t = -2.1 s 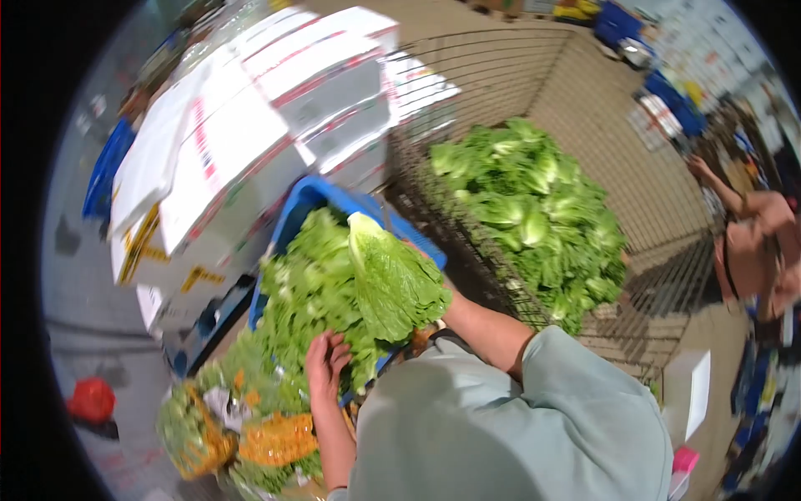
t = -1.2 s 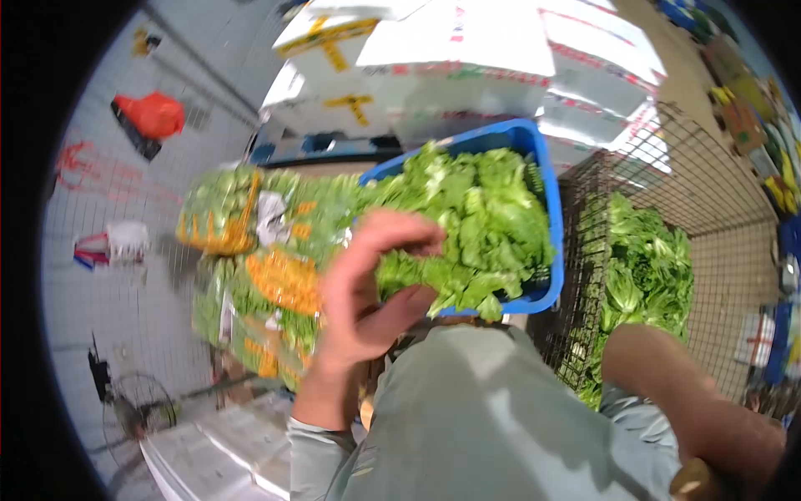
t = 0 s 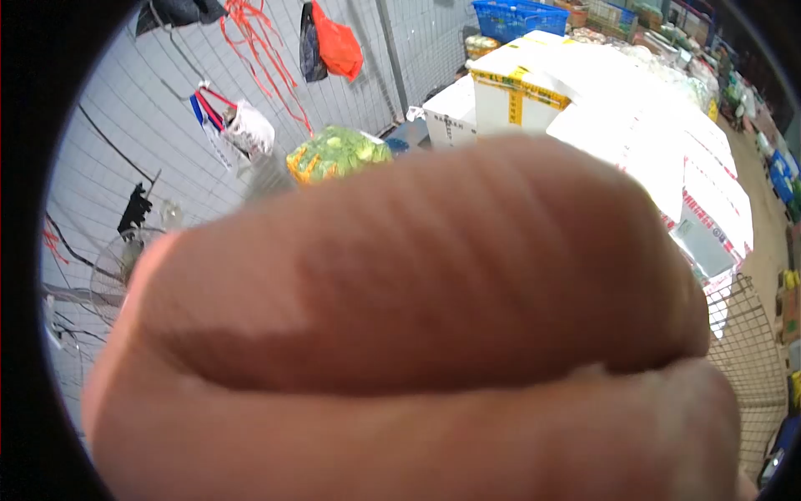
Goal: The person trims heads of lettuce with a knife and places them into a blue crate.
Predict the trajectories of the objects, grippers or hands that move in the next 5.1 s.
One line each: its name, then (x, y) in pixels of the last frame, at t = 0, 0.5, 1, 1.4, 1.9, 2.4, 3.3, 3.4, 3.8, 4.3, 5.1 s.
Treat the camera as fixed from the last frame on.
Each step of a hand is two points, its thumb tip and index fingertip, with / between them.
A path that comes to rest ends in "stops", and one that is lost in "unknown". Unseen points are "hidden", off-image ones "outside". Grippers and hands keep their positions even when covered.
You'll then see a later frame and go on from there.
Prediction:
curved knife with wooden handle: hidden hidden hidden (536, 270) (450, 314) (433, 301) (430, 304) (430, 303) (467, 282) (635, 321) (603, 297)
bunch of loose lettuce leaves: hidden hidden hidden hidden (352, 304) (352, 304) (343, 305) (338, 301) (416, 268) (568, 271) (567, 259)
left hand: (494, 346)/(520, 291) (375, 351)/(400, 293) (367, 344)/(396, 288) (365, 294)/(374, 299) (337, 321)/(335, 323) (358, 330)/(343, 325) (333, 314)/(333, 319) (326, 313)/(329, 316) (400, 291)/(411, 278) (552, 299)/(562, 298) (563, 291)/(562, 287)

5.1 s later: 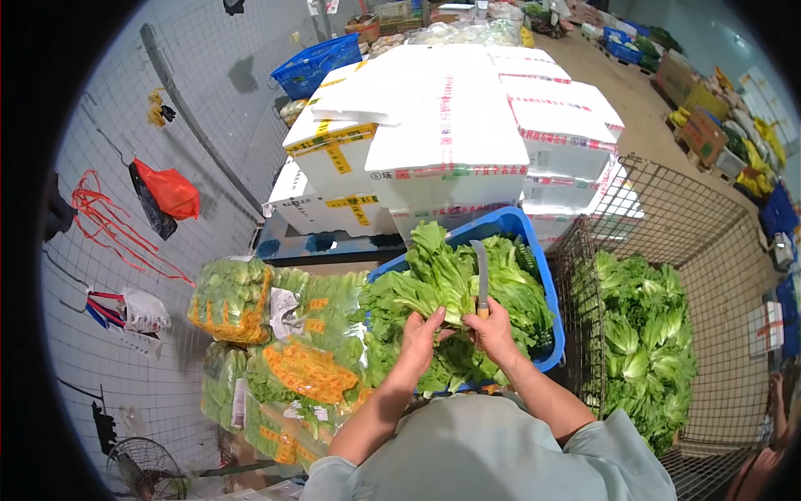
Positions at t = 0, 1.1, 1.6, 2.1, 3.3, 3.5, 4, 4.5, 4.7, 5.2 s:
curved knife with wooden handle: (483, 288) (541, 277) (582, 331) (566, 273) (305, 330) (294, 320) (262, 318) (289, 310) (293, 311) (292, 316)
bunch of loose lettuce leaves: (432, 278) (461, 297) hidden hidden hidden hidden hidden hidden hidden hidden
open clear plastic bag with orange tape: (308, 385) (308, 385) (308, 385) (308, 385) (299, 374) (289, 373) (276, 366) (297, 366) (300, 367) (299, 378)
head of lettuce: hidden hidden hidden hidden (274, 374) (274, 374) (276, 372) (294, 371) (299, 377) (259, 385)
left hand: (442, 310)/(443, 304) (440, 343)/(441, 332) (529, 282)/(510, 256) (389, 368)/(388, 366) (305, 334)/(301, 328) (304, 340)/(295, 331) (270, 347)/(267, 345) (283, 361)/(278, 356) (299, 392)/(288, 387) (246, 403)/(229, 389)
right hand: (463, 316)/(469, 304) (534, 292)/(544, 285) (566, 343)/(568, 340) (548, 293)/(550, 289) (309, 350)/(311, 346) (298, 340)/(302, 328) (269, 335)/(268, 333) (293, 327)/(294, 325) (297, 328)/(299, 325) (294, 333)/(298, 332)

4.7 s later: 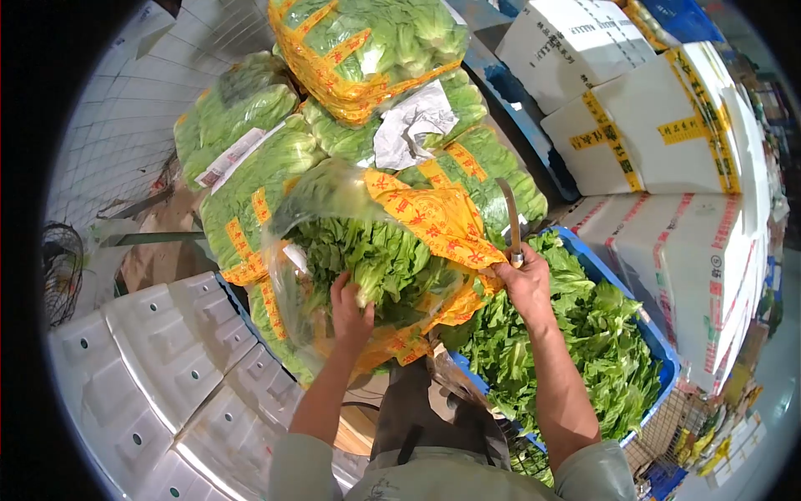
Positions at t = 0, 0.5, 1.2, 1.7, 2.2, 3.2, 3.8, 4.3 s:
curved knife with wooden handle: (514, 232) (552, 299) (646, 470) (643, 482) (632, 460) (649, 449) (639, 442) (646, 453)
open clear plastic bag with orange tape: (398, 261) (376, 265) stops
head of lettuce: (379, 263) (376, 367) (627, 455) (614, 476) (606, 472) (605, 471) (605, 446) (604, 441)
left hand: (368, 300)/(359, 284) (345, 436)/(300, 374) (627, 443)/(634, 425) (619, 488)/(641, 451) (605, 486)/(631, 452) (627, 478)/(628, 433) (631, 423)/(621, 415) (587, 410)/(582, 402)
right hand: (496, 264)/(500, 259) (529, 328)/(527, 322) (627, 484)/(638, 465) (637, 490)/(640, 485) (627, 471)/(629, 464) (631, 468)/(635, 455) (625, 458)/(626, 442) (629, 471)/(632, 448)

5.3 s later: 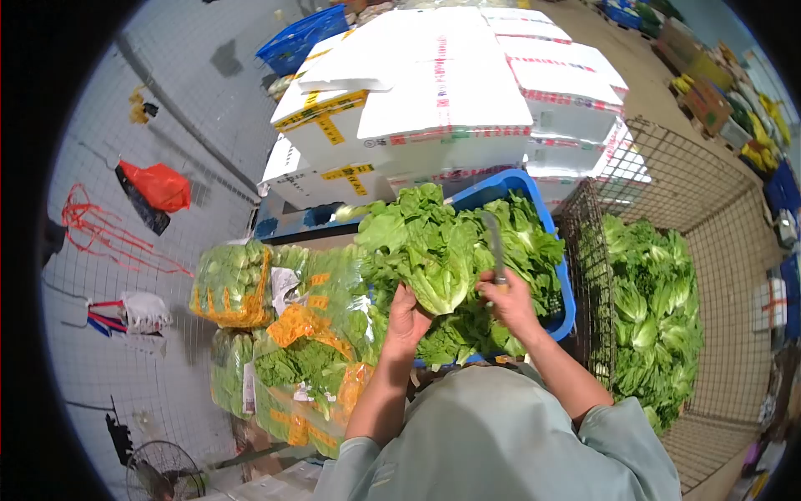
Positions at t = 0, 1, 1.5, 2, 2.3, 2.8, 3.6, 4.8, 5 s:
curved knife with wooden handle: (497, 257) (487, 281) (447, 292) (475, 294) (484, 270) (485, 256) (466, 263) (426, 298) (421, 302)
head of lettuce: (432, 257) (405, 255) (404, 257) (362, 258) (370, 262) (406, 250) (407, 268) (378, 269) (381, 269)
single lettuce leaf: hidden hidden hidden (415, 339) (454, 337) hidden hidden hidden hidden
left hand: (411, 286)/(421, 263) (403, 289)/(403, 266) (411, 292)/(395, 267) (370, 290)/(370, 272) (381, 293)/(370, 270) (383, 310)/(412, 268) (389, 302)/(425, 269) (369, 301)/(388, 274) (380, 305)/(391, 280)
right hand: (482, 285)/(485, 279) (469, 303)/(475, 294) (444, 303)/(452, 290) (467, 319)/(470, 313) (474, 305)/(483, 281) (469, 296)/(459, 272) (450, 298)/(458, 292) (423, 309)/(428, 294) (428, 310)/(430, 298)

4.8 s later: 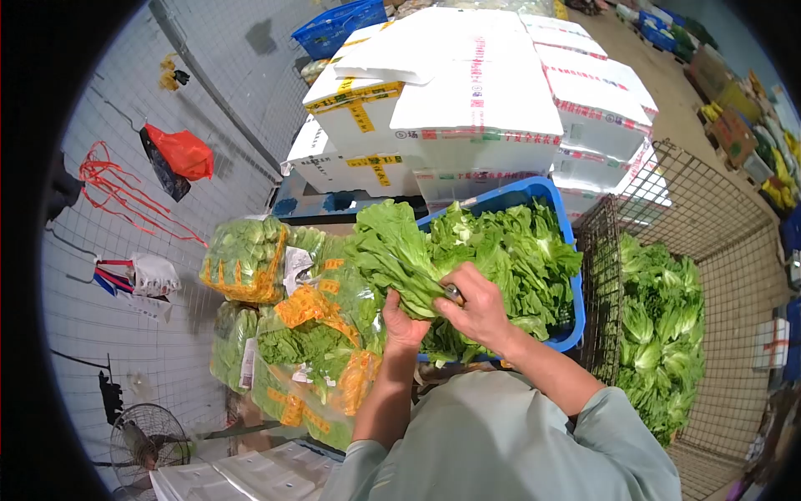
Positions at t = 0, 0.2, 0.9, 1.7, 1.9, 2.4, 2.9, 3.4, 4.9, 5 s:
curved knife with wooden handle: (446, 291) (439, 295) (511, 246) (494, 261) (490, 272) (492, 284) (540, 284) (585, 284) hidden hidden
head of lettuce: (400, 257) (402, 258) (382, 262) (433, 260) (425, 266) (421, 280) (479, 282) (514, 308) (733, 331) (740, 357)
left hand: (387, 288)/(408, 264) (397, 293)/(411, 270) (370, 278)/(395, 261) (417, 284)/(432, 255) (422, 297)/(426, 266) (401, 301)/(413, 281) (459, 318)/(455, 284) (511, 315)/(524, 296) (706, 310)/(700, 296) (708, 315)/(705, 298)
right hand: (441, 301)/(448, 287) (445, 303)/(449, 291) (492, 281)/(501, 263) (484, 285)/(481, 288) (477, 296)/(480, 295) (479, 313)/(478, 301) (526, 304)/(527, 307) (597, 307)/(582, 281) (542, 357)/(544, 352) (557, 350)/(559, 346)

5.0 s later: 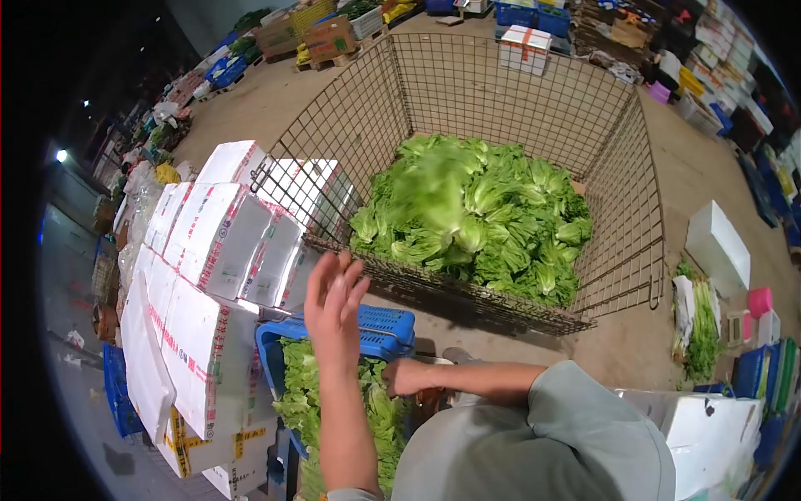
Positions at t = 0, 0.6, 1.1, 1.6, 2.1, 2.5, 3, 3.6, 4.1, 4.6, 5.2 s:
curved knife with wooden handle: hidden (326, 433) outside (380, 500) (382, 497) (376, 498) (367, 500) (313, 474) (316, 444) (321, 404) (305, 416)
head of lettuce: hidden hidden outside outside outside outside outside outside (314, 458) (314, 461) (320, 455)
left hand: (335, 284)/(332, 263) outside outside outside outside outside outside outside (300, 466)/(309, 442) (307, 453)/(310, 434) (312, 459)/(318, 447)
right hand: (390, 393)/(392, 384) (345, 442)/(343, 437) outside outside/(387, 499) outside/(388, 496) outside/(382, 497) outside/(373, 500) (329, 469)/(333, 476) (346, 445)/(334, 431) (325, 418)/(320, 409) (318, 438)/(319, 422)

